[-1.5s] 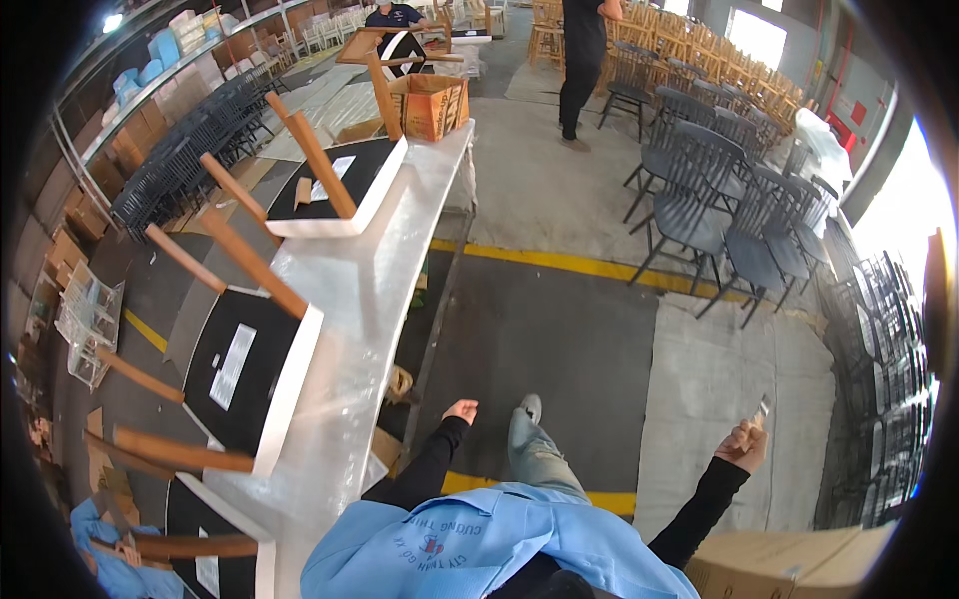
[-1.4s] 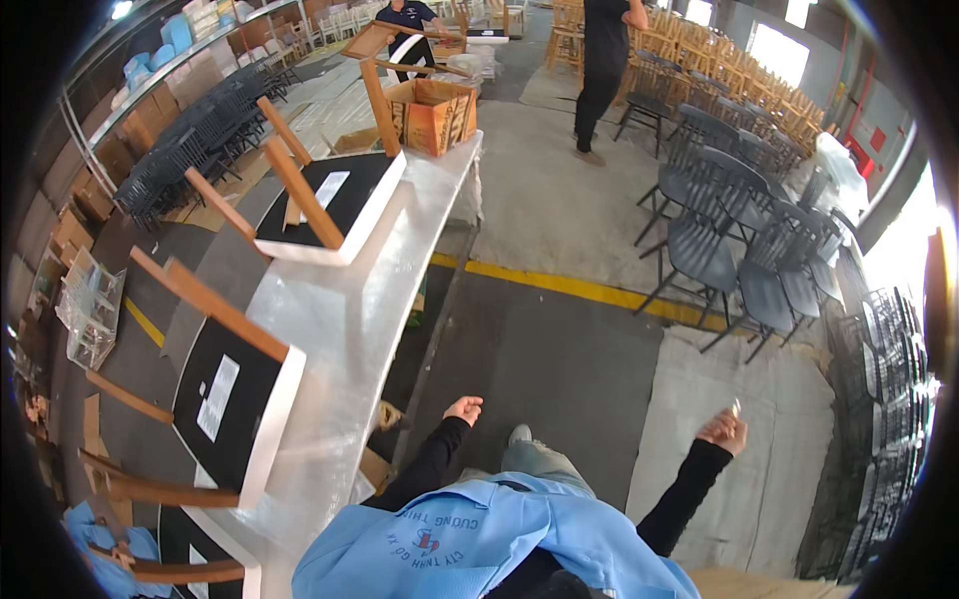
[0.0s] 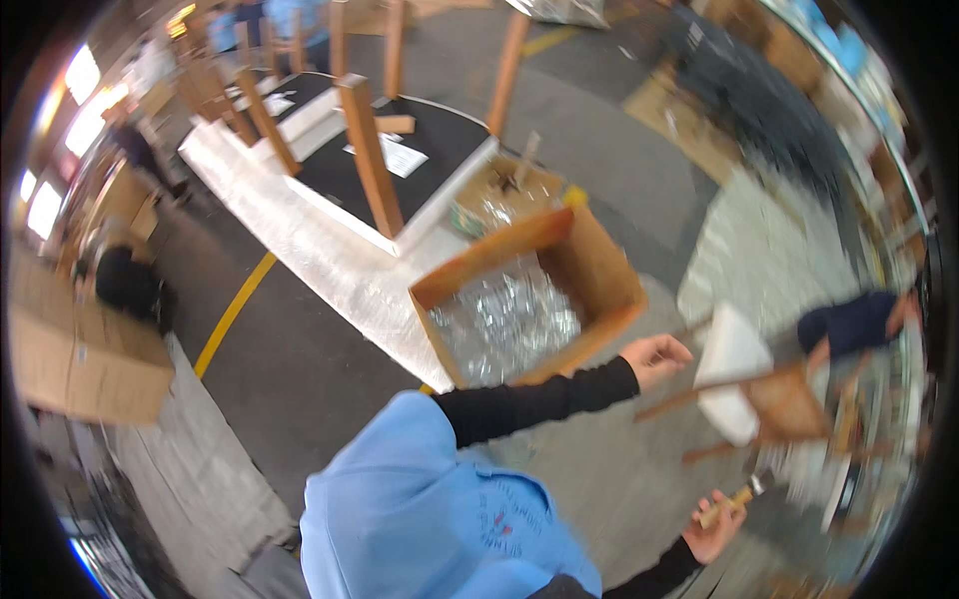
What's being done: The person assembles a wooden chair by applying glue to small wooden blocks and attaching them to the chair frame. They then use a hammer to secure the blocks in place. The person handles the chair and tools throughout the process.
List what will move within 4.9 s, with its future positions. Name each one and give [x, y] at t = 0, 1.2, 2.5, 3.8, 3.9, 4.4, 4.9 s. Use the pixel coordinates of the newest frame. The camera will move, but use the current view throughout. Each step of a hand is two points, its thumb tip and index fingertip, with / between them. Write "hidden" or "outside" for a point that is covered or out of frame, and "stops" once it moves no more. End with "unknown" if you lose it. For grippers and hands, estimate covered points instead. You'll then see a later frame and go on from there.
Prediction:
small wooden-handled paintbrush: [737, 499] [753, 137] outside [300, 17] [306, 16] [298, 14] [301, 10]
left hand: [669, 372]/[680, 365] [544, 117]/[536, 113] outside [296, 32]/[293, 32] stops
right hand: [728, 512]/[736, 502] [754, 143]/[752, 139] outside [305, 20]/[301, 16] [308, 19]/[304, 15] [303, 10]/[298, 13] [305, 5]/[300, 9]

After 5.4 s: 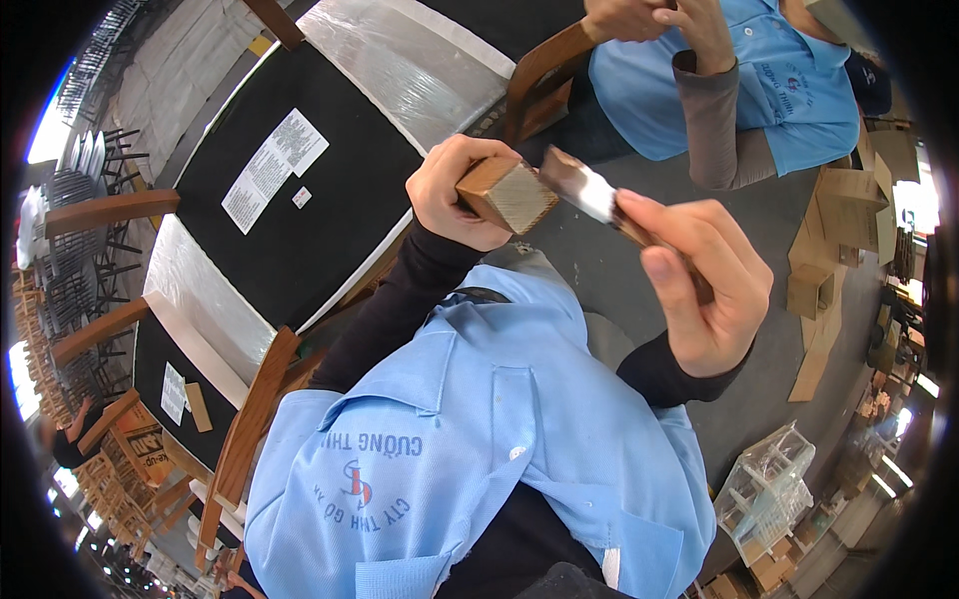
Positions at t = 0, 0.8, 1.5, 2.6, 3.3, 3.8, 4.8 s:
small wooden-handled paintbrush: [611, 210] [588, 170] [576, 275] [738, 277] [572, 209] [606, 261] [602, 288]
left hand: [521, 190]/[505, 156] [530, 180]/[507, 152] [527, 179]/[510, 158] [573, 203]/[434, 100] [527, 174]/[508, 152] [541, 177]/[519, 158] [536, 172]/[515, 162]
right hand: [651, 245]/[644, 198] [637, 231]/[622, 178] [625, 314]/[603, 267] [721, 316]/[749, 264] [564, 216]/[543, 233] [600, 253]/[576, 262] [599, 282]/[579, 290]

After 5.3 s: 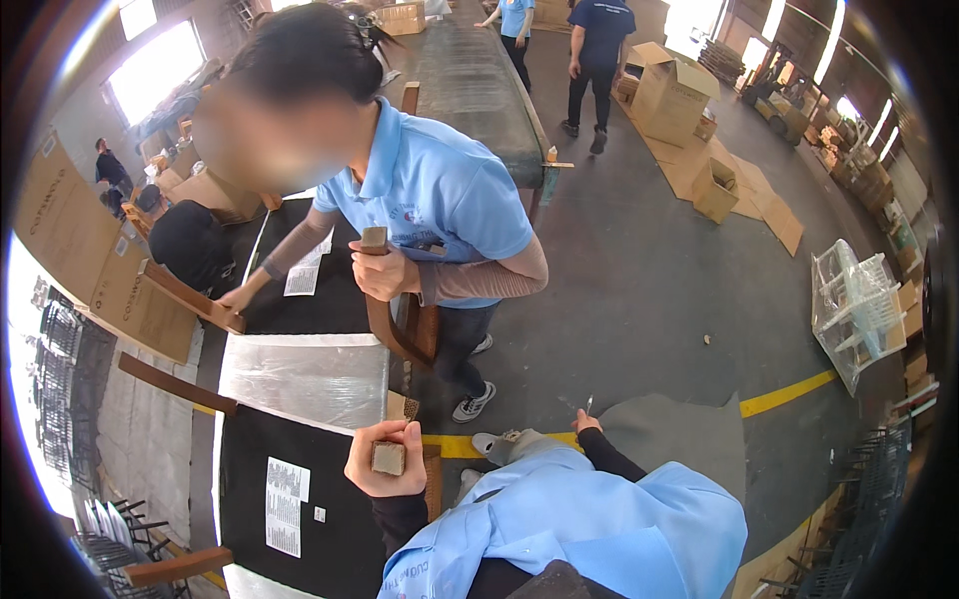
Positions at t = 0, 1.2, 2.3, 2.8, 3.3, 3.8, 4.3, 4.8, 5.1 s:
small wooden-handled paintbrush: [587, 409] [564, 396] outside outside outside outside outside outside outside
left hand: [412, 422]/[399, 430] [409, 423]/[399, 429] [412, 575]/[402, 572] outside outside outside outside outside outside
right hand: [577, 408]/[569, 426] [556, 404]/[561, 414] [403, 598]/outside outside outside outside outside outside outside

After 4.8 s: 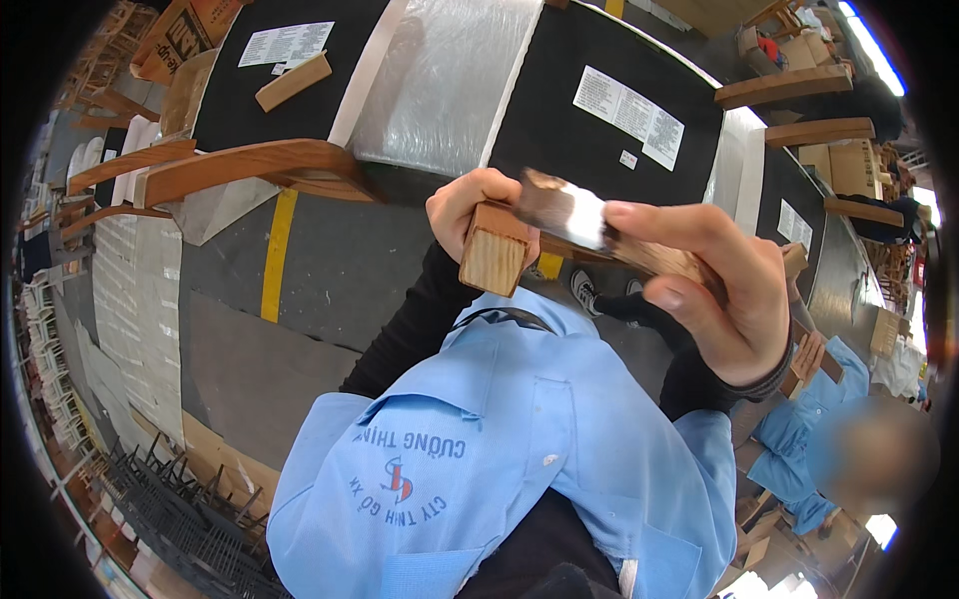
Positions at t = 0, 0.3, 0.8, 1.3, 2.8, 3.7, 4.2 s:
small wooden-handled paintbrush: [607, 232] [519, 299] [516, 278] [529, 315] [902, 197] [888, 224] [829, 85]
small folded cardboard piece: hidden hidden [628, 118] [628, 118] [628, 118] [692, 143] hidden
left hand: [551, 222]/[523, 204] [551, 214]/[529, 202] [554, 215]/[528, 203] [557, 220]/[530, 202] [537, 277]/[529, 259] [670, 148]/[664, 118] [705, 163]/[709, 127]
right hand: [639, 296]/[625, 215] [603, 369]/[559, 290] [605, 338]/[567, 268] [603, 364]/[541, 311] [889, 209]/[887, 179] [886, 214]/[881, 213] [820, 89]/[835, 93]

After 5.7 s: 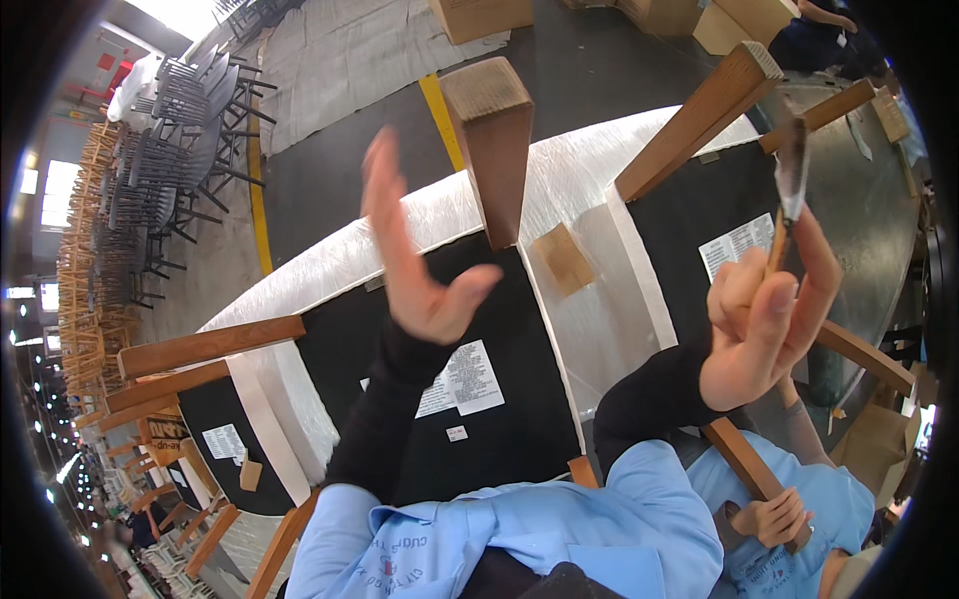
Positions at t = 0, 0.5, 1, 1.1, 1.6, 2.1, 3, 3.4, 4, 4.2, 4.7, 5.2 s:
small wooden-handled paintbrush: [785, 210] [787, 239] [750, 266] [679, 255] [763, 251] [481, 151] [725, 329] [650, 342] [728, 417] [734, 421] [737, 425] [763, 367]
left hand: [497, 256]/[392, 155] [529, 203]/[466, 154] [385, 331]/[321, 312] [244, 351]/[193, 388] [331, 329]/[289, 336] [324, 334]/[287, 339] [351, 198]/[279, 151] [529, 195]/[504, 153] [504, 168]/[422, 139] [500, 205]/[474, 166] [469, 161]/[452, 129] [506, 193]/[476, 156]
right hand: [793, 287]/[778, 214] [786, 314]/[787, 241] [747, 362]/[763, 236] [686, 343]/[699, 218] [714, 391]/[779, 241] [506, 198]/[475, 127] [676, 380]/[714, 325] [634, 383]/[667, 345] [706, 450]/[740, 409] [707, 458]/[740, 419] [708, 464]/[740, 419] [717, 413]/[764, 386]

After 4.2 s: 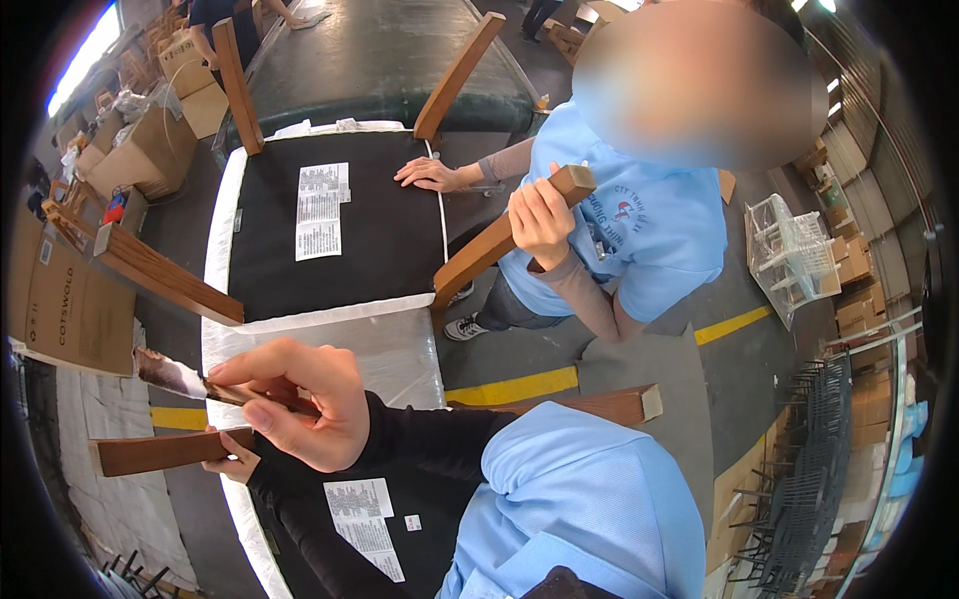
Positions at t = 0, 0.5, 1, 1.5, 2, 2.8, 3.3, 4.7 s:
small wooden-handled paintbrush: [213, 389] [216, 387] [215, 335] [110, 450] [102, 470] [111, 462] [115, 463] hidden
left hand: [224, 426]/[192, 433] [176, 443]/[155, 442] [200, 426]/[176, 435] [209, 408]/[179, 429] [207, 409]/[176, 429] [209, 410]/[179, 427] [210, 412]/[177, 431] outside
right hand: [253, 408]/[227, 374] [254, 408]/[231, 371] [248, 378]/[230, 332] [128, 451]/[102, 450] [107, 470]/[89, 465] [125, 459]/[97, 459] [127, 464]/[106, 456] unknown

